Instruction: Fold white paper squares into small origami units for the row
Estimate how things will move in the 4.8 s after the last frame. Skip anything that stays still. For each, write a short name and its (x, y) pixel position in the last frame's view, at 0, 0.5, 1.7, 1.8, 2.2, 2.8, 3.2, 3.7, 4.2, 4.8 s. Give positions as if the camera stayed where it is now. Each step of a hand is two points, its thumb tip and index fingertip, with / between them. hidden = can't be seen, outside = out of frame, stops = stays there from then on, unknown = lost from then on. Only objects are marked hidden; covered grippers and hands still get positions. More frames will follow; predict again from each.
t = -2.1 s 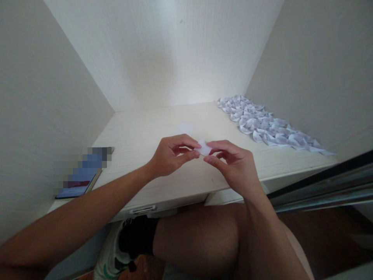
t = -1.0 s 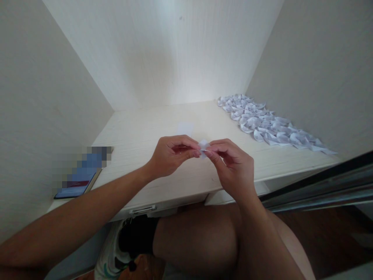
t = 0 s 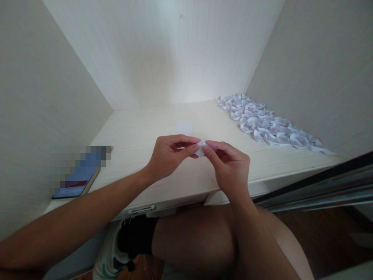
left hand: (204, 148)/(201, 143) (204, 147)/(200, 143) (202, 148)/(200, 142) (201, 148)/(200, 142) (202, 149)/(196, 148) (205, 159)/(205, 148) (204, 157)/(204, 150) (203, 153)/(204, 150) stops
right hand: (202, 147)/(204, 144) (203, 149)/(201, 145) (206, 144)/(209, 140) (205, 144)/(209, 141) (206, 144)/(210, 143) (204, 151)/(203, 146) (204, 153)/(201, 149) (204, 150)/(201, 148) (205, 148)/(202, 153) (204, 149)/(204, 157)

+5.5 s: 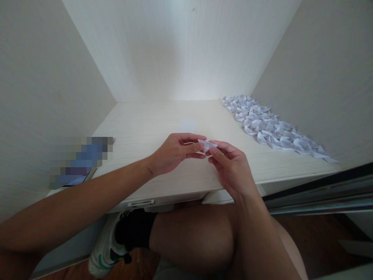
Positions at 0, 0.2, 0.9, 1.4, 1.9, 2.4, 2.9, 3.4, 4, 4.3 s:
small folded white origami piece: (207, 145) (206, 143) (207, 145) (205, 146) (204, 145) (205, 146) (207, 151) (204, 157) stops
left hand: (207, 145)/(207, 140) (206, 140)/(206, 137) (205, 142)/(204, 140) (202, 140)/(206, 134) (204, 143)/(209, 129) (203, 143)/(207, 139) (205, 153)/(209, 145) (202, 160)/(205, 151) stops
right hand: (209, 147)/(208, 144) (209, 145)/(209, 143) (210, 144)/(211, 143) (209, 145)/(209, 143) (207, 147)/(209, 144) (208, 147)/(210, 144) (210, 152)/(212, 145) (205, 159)/(207, 155) (204, 157)/(205, 153) (203, 159)/(202, 154)

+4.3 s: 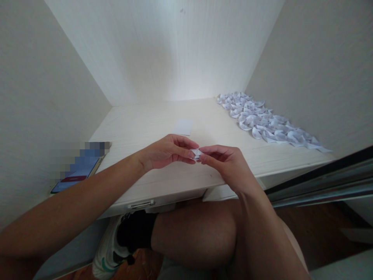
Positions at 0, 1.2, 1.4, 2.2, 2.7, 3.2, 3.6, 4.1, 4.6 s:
left hand: (196, 157)/(198, 148) (195, 155)/(194, 148) (197, 152)/(195, 149) (199, 152)/(196, 147) (198, 149)/(195, 144) (201, 150)/(194, 145) (204, 151)/(195, 145) (199, 148)/(194, 143) (200, 149)/(198, 151)
right hand: (197, 157)/(197, 151) (196, 156)/(195, 151) (194, 155)/(197, 151) (198, 152)/(195, 149) (196, 148)/(195, 147) stops

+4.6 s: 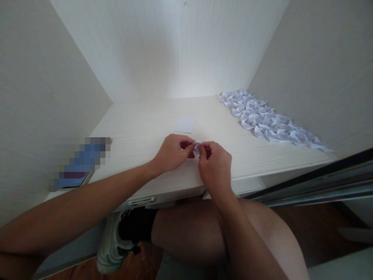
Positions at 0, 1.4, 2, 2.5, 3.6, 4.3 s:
small folded white origami piece: (197, 148) (198, 146) (192, 151) (201, 154) (202, 148) (200, 145)
left hand: (202, 147)/(200, 149) (194, 147)/(197, 147) (189, 145)/(190, 146) (196, 156)/(194, 154) (198, 148)/(200, 150) (197, 144)/(198, 148)
right hand: (200, 145)/(197, 147) (199, 146)/(196, 146) (192, 154)/(193, 153) (206, 153)/(205, 157) (207, 151)/(201, 151) (205, 145)/(200, 148)

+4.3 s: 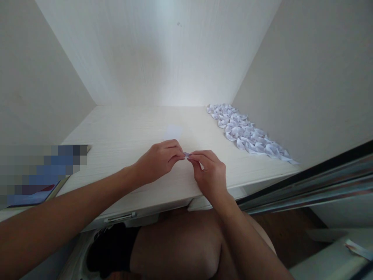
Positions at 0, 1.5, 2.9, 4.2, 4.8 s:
small folded white origami piece: (186, 156) (237, 149) hidden hidden hidden
thin stack of white paper squares: (172, 133) (172, 133) (172, 130) (162, 126) (158, 123)
left hand: (184, 155)/(185, 159) (184, 161)/(188, 159) (188, 170)/(187, 173) (168, 132)/(162, 129) (162, 126)/(155, 121)
right hand: (191, 156)/(186, 159) (238, 150)/(236, 151) (170, 140)/(173, 122) (170, 128)/(174, 113) (166, 123)/(171, 121)

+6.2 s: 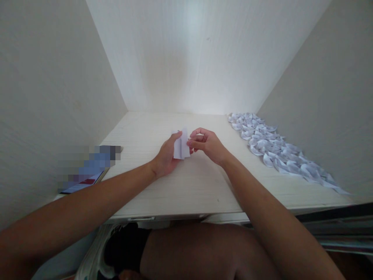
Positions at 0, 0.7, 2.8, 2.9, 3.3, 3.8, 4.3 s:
thin stack of white paper squares: (181, 145) (176, 140) (179, 153) (179, 152) (177, 149) (181, 151) (179, 148)
left hand: (185, 130)/(187, 133) (186, 129)/(182, 127) (178, 126)/(185, 130) (176, 125)/(185, 130) (172, 124)/(182, 129) (180, 128)/(197, 137) (175, 129)/(191, 134)
right hand: (186, 144)/(191, 138) (182, 139)/(188, 134) (175, 165)/(182, 154) (175, 164)/(182, 152) (176, 157)/(179, 149) (177, 171)/(177, 123) (177, 168)/(176, 123)

